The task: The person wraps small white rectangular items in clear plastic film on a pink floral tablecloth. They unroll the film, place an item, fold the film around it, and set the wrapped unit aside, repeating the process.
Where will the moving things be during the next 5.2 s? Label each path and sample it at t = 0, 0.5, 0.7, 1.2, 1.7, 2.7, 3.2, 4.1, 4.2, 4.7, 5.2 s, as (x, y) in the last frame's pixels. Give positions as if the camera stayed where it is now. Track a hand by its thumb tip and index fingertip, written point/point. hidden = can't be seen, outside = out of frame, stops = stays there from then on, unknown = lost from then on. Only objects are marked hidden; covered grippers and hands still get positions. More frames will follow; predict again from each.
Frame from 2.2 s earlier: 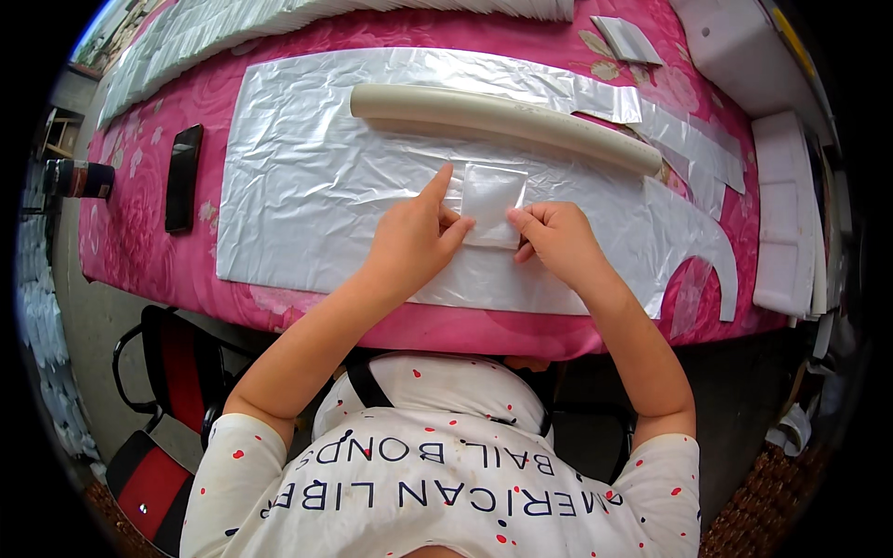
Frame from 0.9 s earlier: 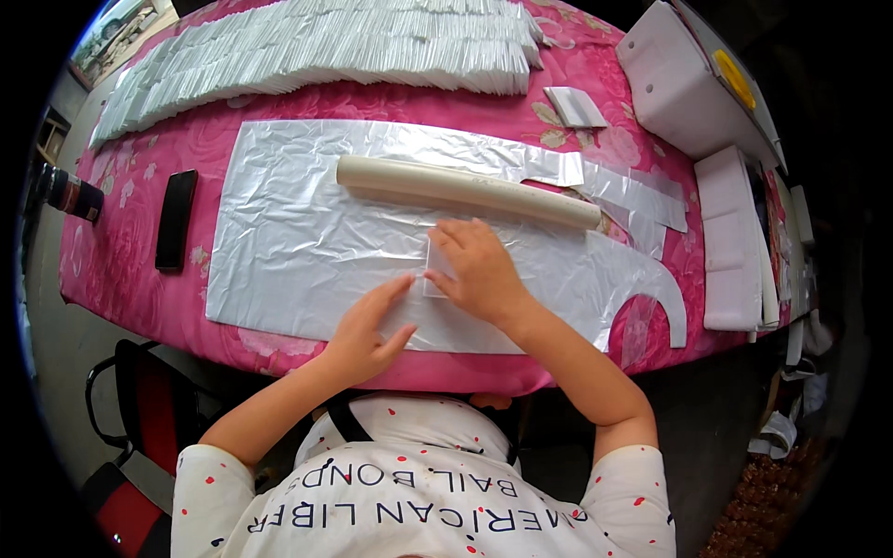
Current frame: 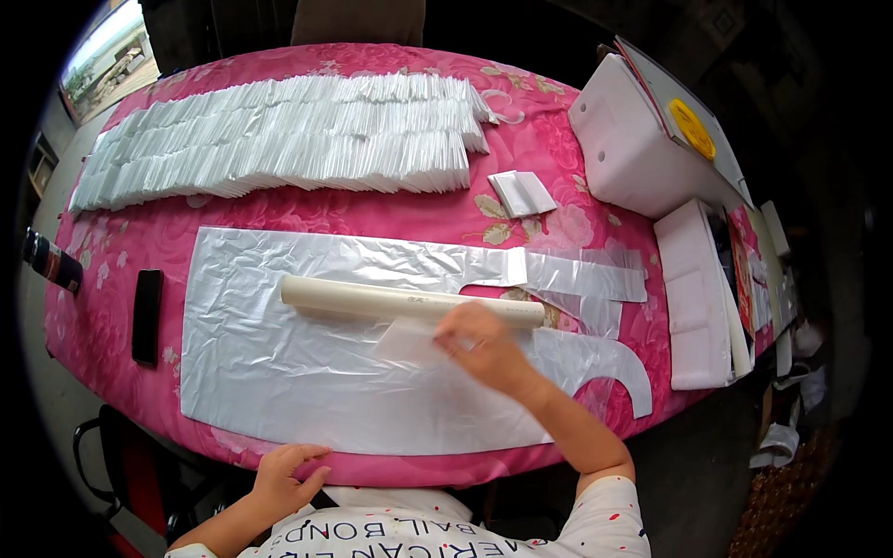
cream plastic tube: (412, 304) (412, 304) (412, 304) (390, 379) (457, 396) (483, 412) (465, 406) (464, 411) stops
folded white plastic bag: (412, 342) (541, 193) (550, 191) stops
white plastic bag: (370, 349) (370, 349) (370, 349) (370, 349) (402, 335) (388, 357) (375, 356) (377, 347) (383, 349) (373, 339) (343, 353)
left hand: (324, 471)/(325, 452) (326, 463)/(328, 447) (327, 458)/(330, 441) (430, 437)/(425, 379) (476, 445)/(476, 392) (295, 384)/(300, 382) (411, 403)/(427, 367) (438, 403)/(439, 358) (444, 405)/(447, 359) (443, 403)/(444, 359) (430, 365)/(431, 320)
right hand: (437, 342)/(441, 335) (554, 195)/(563, 187) (521, 221)/(529, 203) (452, 440)/(445, 409) (626, 375)/(635, 357) (458, 490)/(478, 464) (449, 498)/(465, 490) (587, 247)/(581, 240) (641, 263)/(636, 256) (264, 320)/(261, 299) (403, 396)/(394, 365)

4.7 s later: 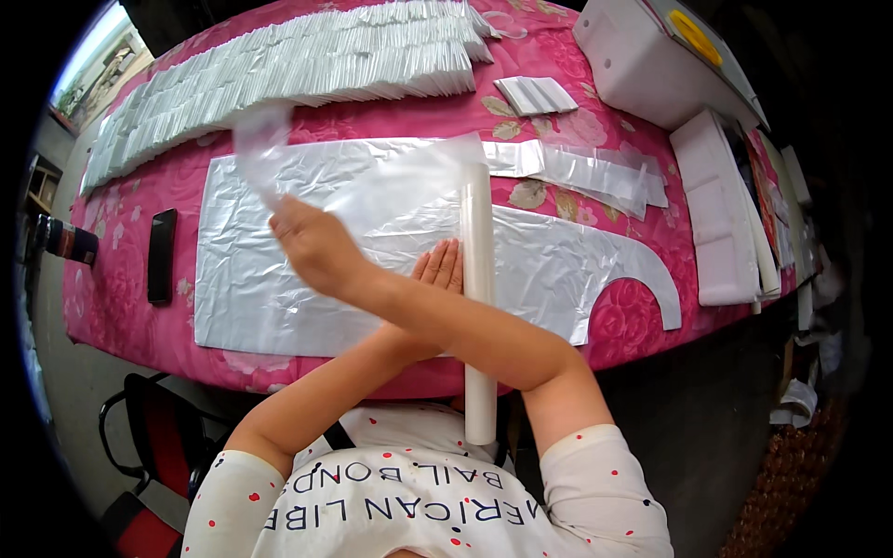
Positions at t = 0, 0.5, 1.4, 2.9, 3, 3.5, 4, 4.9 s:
cream plastic tube: (477, 293) (474, 303) (285, 291) (323, 246) (333, 253) (344, 337) (355, 356) (399, 279)
white plastic bag: (384, 234) (349, 243) (282, 253) (328, 200) (338, 212) (351, 307) (392, 289) (405, 263)
left hand: (461, 304)/(459, 255) (443, 256)/(442, 211) (201, 299)/(233, 291) (303, 343)/(323, 329) (320, 358)/(324, 340) (301, 416)/(335, 417) (312, 430)/(337, 427) (402, 400)/(418, 346)
right hand: (270, 220)/(268, 204) (414, 279)/(403, 245) (283, 321)/(262, 287) (276, 286)/(299, 241) (287, 284)/(308, 242) (418, 207)/(419, 205) (490, 176)/(492, 180) (447, 172)/(454, 170)

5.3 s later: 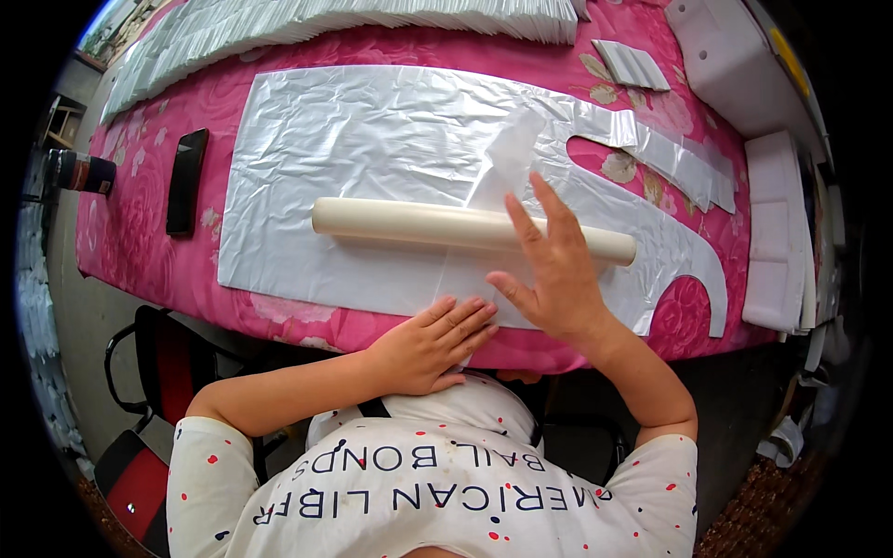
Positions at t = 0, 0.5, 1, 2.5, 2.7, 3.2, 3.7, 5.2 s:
cream plastic tube: (474, 227) (633, 175) (487, 211) (511, 129) stops
white plastic bag: (472, 258) (485, 239) (477, 245) (491, 198) (487, 193) (487, 199) (486, 238) (480, 230)
left hand: (466, 382)/(492, 324) (443, 380)/(490, 333) (454, 369)/(495, 352) (485, 303)/(492, 233) (486, 312)/(493, 237) (473, 277)/(481, 215) (454, 289)/(482, 263) (479, 295)/(456, 210)
right hand: (497, 268)/(507, 205) (643, 222)/(653, 183) (533, 234)/(510, 201) (504, 232)/(505, 248) (504, 233)/(508, 252) (503, 250)/(501, 201) (509, 265)/(492, 251) (515, 254)/(527, 226)

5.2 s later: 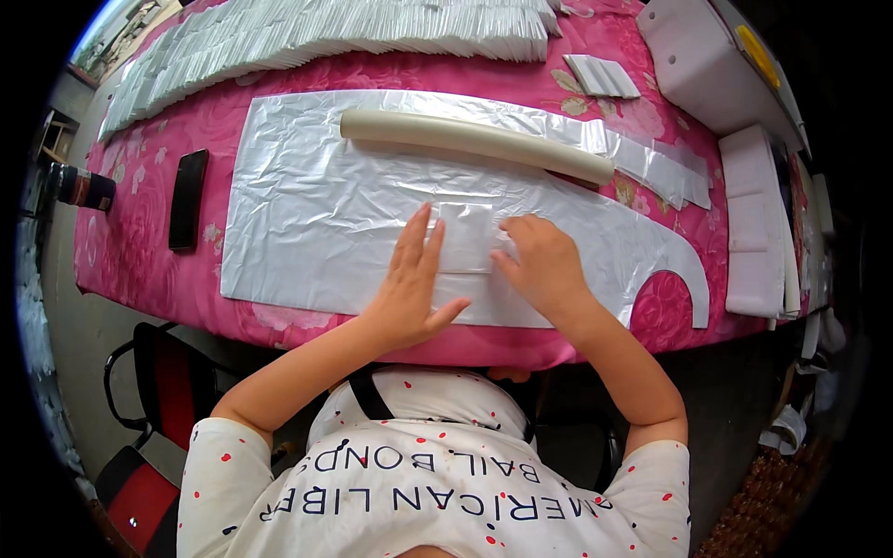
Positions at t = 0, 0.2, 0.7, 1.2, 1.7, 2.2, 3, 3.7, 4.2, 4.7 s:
white plastic bag: (463, 239) (457, 225) (349, 339) (631, 68) (620, 102) (608, 84) hidden hidden hidden hidden
small stack of folded bags: (594, 75) (594, 75) (594, 75) (594, 75) (594, 75) (586, 86) (557, 57) (557, 47) (550, 42) (558, 44)
left hand: (465, 299)/(440, 221) (379, 344)/(391, 327) (349, 368)/(347, 362) (551, 155)/(563, 92) (614, 109)/(612, 97) (584, 66)/(570, 81) (550, 72)/(555, 34) (543, 51)/(550, 14) (534, 63)/(546, 20) (542, 70)/(563, 31)
right hand: (497, 260)/(507, 234) (423, 252)/(432, 200) (348, 361)/(330, 335) (659, 84)/(648, 84) (641, 105)/(634, 93) (620, 88)/(624, 83) (551, 72)/(558, 56) (531, 76)/(564, 48) (532, 61)/(563, 53) (549, 64)/(556, 43)

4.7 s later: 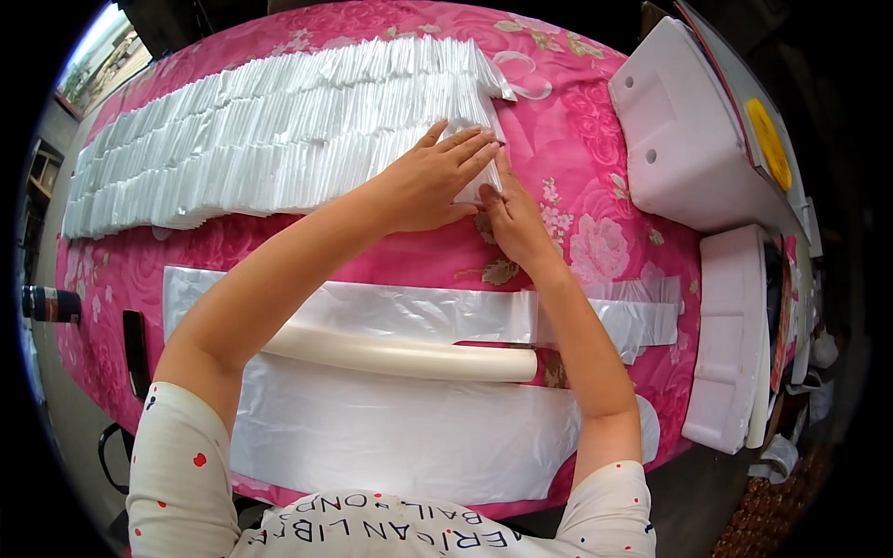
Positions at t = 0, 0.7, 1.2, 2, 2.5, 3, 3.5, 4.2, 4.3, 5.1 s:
small stack of folded bags: (481, 176) (473, 178) (473, 169) (467, 177) (467, 177) (482, 194) (445, 180) (402, 204) (406, 205) hidden
left hand: (467, 203)/(494, 144) (465, 205)/(501, 155) (468, 200)/(494, 132) (416, 183)/(429, 115) (243, 248)/(225, 177) (163, 385)/(139, 336) (169, 381)/(144, 341) (163, 383)/(140, 362) (163, 385)/(139, 363) (165, 389)/(137, 370)
right hand: (476, 193)/(490, 152) (456, 214)/(479, 163) (480, 138)/(495, 121) (496, 81)/(493, 85) (590, 159)/(572, 156) (514, 167)/(553, 171) (503, 174)/(531, 159) (508, 187)/(523, 163) (506, 187)/(519, 165) (563, 177)/(562, 168)

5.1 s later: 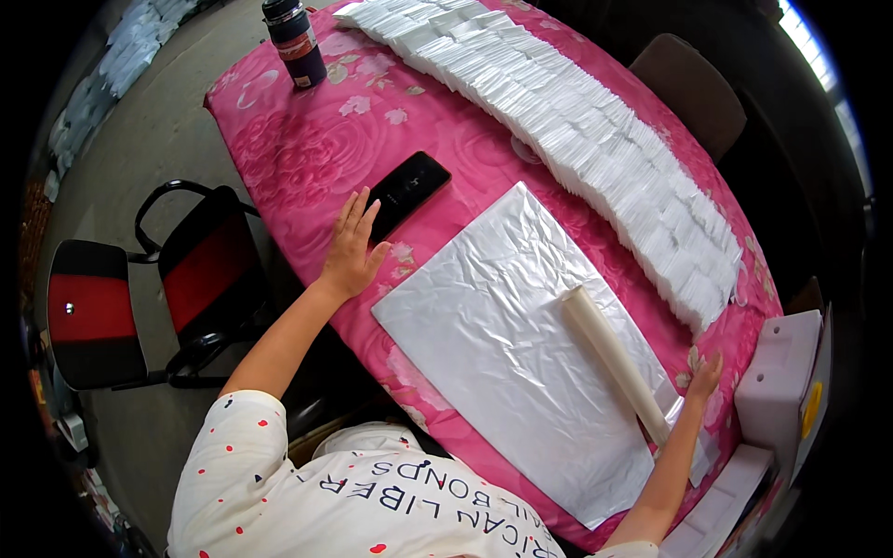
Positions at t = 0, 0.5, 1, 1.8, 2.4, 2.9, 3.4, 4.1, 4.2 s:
cream plastic tube: (619, 363) (612, 368) (589, 414) (592, 455) (609, 459) (582, 449) stops
white plastic bag: (537, 349) (537, 349) (537, 349) (548, 384) (534, 359) (539, 364) (533, 351) (544, 358) (546, 362)
left hand: (387, 244)/(376, 201) (452, 324)/(464, 274) (555, 451)/(593, 416) (555, 499)/(586, 475) (535, 399)/(533, 398) (544, 388)/(576, 387) (565, 440)/(595, 415) stops
right hand: (718, 354)/(716, 347) (631, 422)/(652, 401) (594, 459)/(620, 439) (654, 517)/(655, 519) (537, 505)/(559, 495) (516, 503)/(527, 504) (597, 435)/(576, 447) (730, 461)/(736, 448) (745, 452)/(751, 436)

